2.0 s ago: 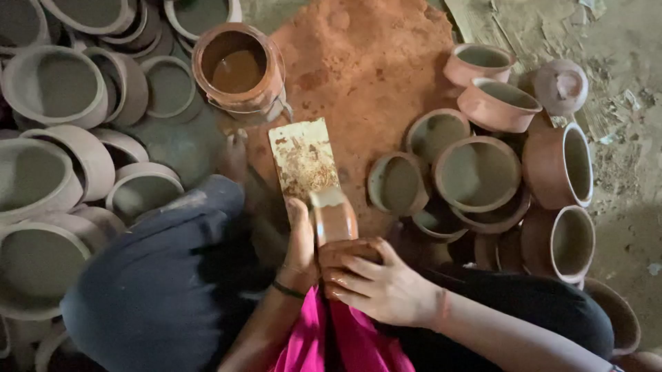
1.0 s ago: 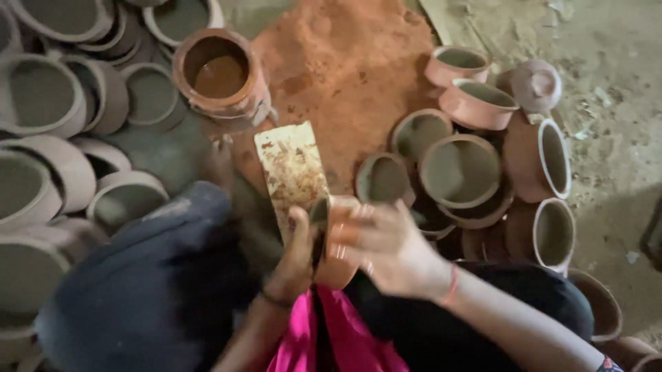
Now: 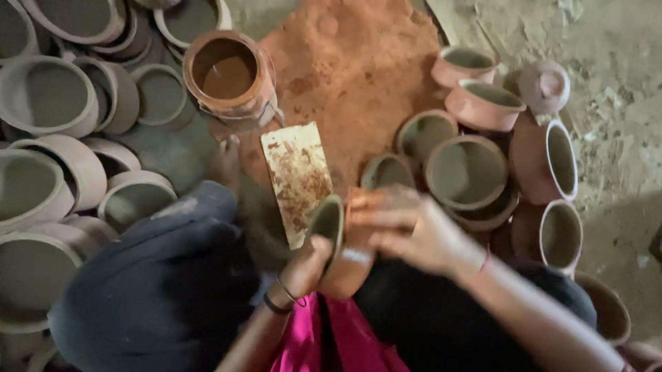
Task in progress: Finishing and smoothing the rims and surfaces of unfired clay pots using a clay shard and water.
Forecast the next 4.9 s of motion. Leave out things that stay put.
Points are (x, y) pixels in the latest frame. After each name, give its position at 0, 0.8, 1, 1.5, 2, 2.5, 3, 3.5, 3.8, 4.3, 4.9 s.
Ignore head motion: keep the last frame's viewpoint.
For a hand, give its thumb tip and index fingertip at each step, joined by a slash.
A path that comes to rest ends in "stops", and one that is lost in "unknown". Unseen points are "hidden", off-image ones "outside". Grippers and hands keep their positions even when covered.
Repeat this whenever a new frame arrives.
orange clay-soaked sponge pad: (367, 215) (394, 169) (407, 159) (347, 180) (340, 190) (324, 164) (337, 202) (467, 202) (654, 214) (611, 186) (463, 157)
small round clay pot: (339, 248) (318, 225) (305, 207) (305, 203) (304, 195) (297, 181) (307, 180) (317, 164) (368, 139) (425, 105) (388, 139)
left hand: (326, 240)/(339, 215) (277, 203)/(328, 201) (283, 189)/(313, 187) (290, 190)/(260, 169) (242, 150)/(240, 147) (283, 161)/(257, 141) (289, 170)/(268, 168) (294, 173)/(280, 171) (339, 142)/(327, 138) (392, 113)/(388, 116) (197, 32)/(185, 19)
right hand: (372, 237)/(356, 217) (404, 172)/(390, 146) (435, 152)/(414, 144) (343, 180)/(349, 161) (341, 203)/(332, 177) (326, 170)/(327, 150) (328, 213)/(331, 193) (489, 195)/(490, 180) outside (640, 200)/(642, 167) (515, 161)/(472, 121)

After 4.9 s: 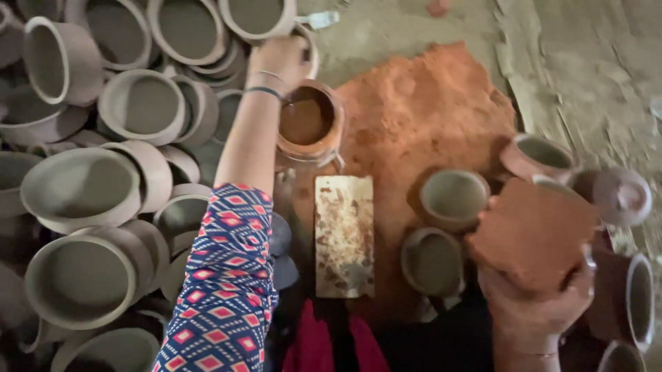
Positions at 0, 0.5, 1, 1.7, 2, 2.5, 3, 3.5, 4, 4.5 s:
orange clay-soaked sponge pad: (536, 232) (328, 137) (297, 120) (381, 162) (431, 206) (377, 332) (377, 318) (404, 314) (446, 277) (426, 312)
shallow round clay pot: (258, 12) (245, 26) (253, 37) (299, 52) (352, 177) (350, 278) (357, 279) (360, 274) (365, 287) (362, 262)
left hand: (306, 64)/(299, 52) (263, 66)/(248, 25) (252, 63)/(246, 40) (294, 28)/(284, 31) (332, 127)/(350, 136) (296, 251)/(330, 244) (302, 256)/(334, 248) (278, 252)/(332, 241) (319, 287)/(325, 266) (305, 247)/(335, 236)
right hand: (598, 253)/(554, 198) (316, 145)/(334, 106) (301, 138)/(298, 133) (414, 149)/(407, 145) (442, 206)/(436, 159) outside/(364, 339) (372, 349)/(370, 314) (397, 334)/(408, 309) (432, 275)/(449, 243) (419, 345)/(422, 326)

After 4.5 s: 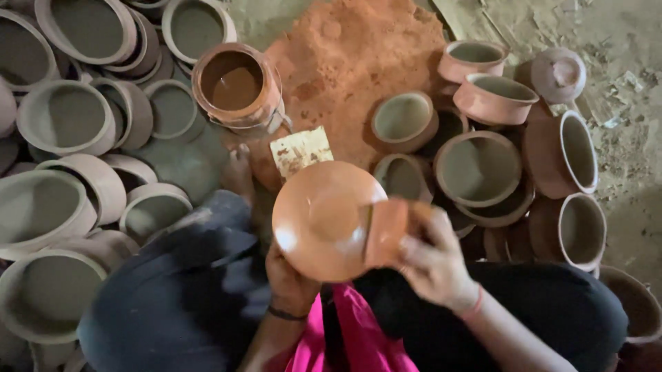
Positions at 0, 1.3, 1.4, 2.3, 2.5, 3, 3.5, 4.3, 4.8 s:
orange clay-soaked sponge pad: (389, 234) (355, 285) (355, 252) (349, 256) (376, 208) (377, 207) (363, 221) (352, 229) (370, 205)
shallow round clay pot: (329, 221) (350, 250) (349, 254) (342, 257) (352, 250) (354, 246) (345, 253) (340, 259) (335, 252)
left hand: (276, 229)/(299, 211) (301, 228)/(357, 225) (307, 231)/(364, 233) (315, 219)/(356, 232) (314, 229)/(360, 226) (317, 231)/(365, 239) (302, 229)/(347, 222) (288, 239)/(346, 242) (293, 236)/(344, 241)
right hand: (393, 262)/(388, 244) (366, 317)/(341, 305) (367, 279)/(347, 261) (360, 284)/(339, 269) (380, 224)/(357, 200) (384, 224)/(363, 199) (370, 232)/(350, 207) (363, 251)/(341, 233) (365, 208)/(349, 194)

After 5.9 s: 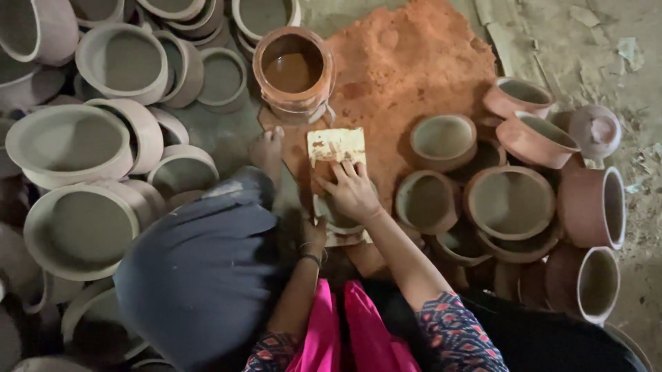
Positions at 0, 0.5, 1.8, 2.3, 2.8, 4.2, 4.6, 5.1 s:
orange clay-soaked sponge pad: (329, 174) (369, 231) (417, 172) (352, 178) (359, 247) (478, 208) (452, 224) (496, 204)
shallow round clay pot: (341, 205) (342, 197) (340, 204) (340, 204) (335, 198) (457, 157) (472, 102) (500, 99)
left hand: (324, 216)/(308, 204) (321, 210)/(325, 221) (236, 185)/(256, 172) (315, 197)/(319, 189) (318, 177)/(321, 178) (366, 126)/(412, 111) (448, 54)/(445, 73) (489, 93)/(460, 96)
right hand: (336, 192)/(323, 178) (356, 248)/(359, 231) (413, 199)/(404, 173) (354, 196)/(344, 180) (354, 263)/(353, 249) (467, 233)/(466, 206) (449, 261)/(446, 233) (488, 237)/(485, 207)

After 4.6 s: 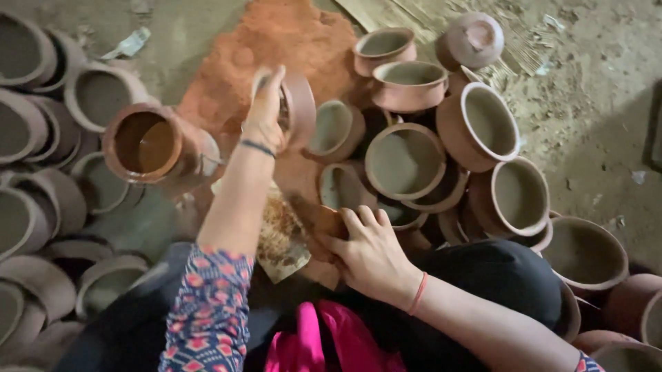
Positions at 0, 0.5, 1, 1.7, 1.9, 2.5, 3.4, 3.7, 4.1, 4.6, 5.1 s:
orange clay-soaked sponge pad: (326, 227) (354, 190) (303, 197) (250, 222) (242, 221) (281, 203) (163, 175) (162, 163) (172, 173) (204, 157) (389, 218)
shallow round clay pot: (286, 110) (340, 83) (326, 112) stops
shallow round clay pot: (8, 217) (8, 217) (8, 217) outside outside (6, 265) (226, 358) (218, 356) (208, 354) (193, 352) (239, 262)
left hand: (273, 64)/(288, 78) (351, 68)/(334, 82) (141, 91)/(121, 85) (52, 267)/(59, 265) (45, 269)/(50, 266) (29, 258)/(22, 256) (294, 352)/(278, 353) unknown
right hand: (338, 263)/(322, 240) (356, 226)/(342, 198) (307, 224)/(300, 201) (264, 227)/(241, 210) (266, 221)/(240, 226) (287, 199)/(271, 174) (177, 193)/(148, 160) (183, 176)/(159, 179) (186, 189)/(184, 186) (206, 163)/(187, 133) (449, 189)/(374, 177)

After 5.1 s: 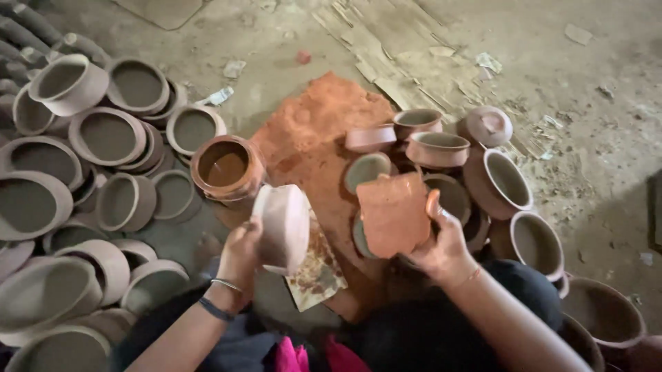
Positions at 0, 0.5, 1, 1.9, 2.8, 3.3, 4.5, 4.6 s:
orange clay-soaked sponge pad: (394, 215) (332, 277) (356, 270) (335, 298) (341, 275) (362, 220) (345, 254) (332, 296)
shallow round clay pot: (280, 227) (314, 253) (318, 255) (315, 255) (311, 250) (311, 245) (325, 284) (325, 286)
left hand: (265, 225)/(275, 229) (267, 252)/(291, 238) (267, 258)/(292, 240) (259, 270)/(287, 250) (253, 260)/(285, 239) (257, 254)/(283, 234) (295, 260)/(350, 263) (289, 256)/(348, 266)
right hand: (438, 193)/(387, 187) (339, 305)/(325, 264) (354, 305)/(343, 264) (331, 311)/(326, 301) (344, 295)/(341, 279) (355, 252)/(358, 214) (347, 284)/(333, 246) (344, 326)/(327, 296)

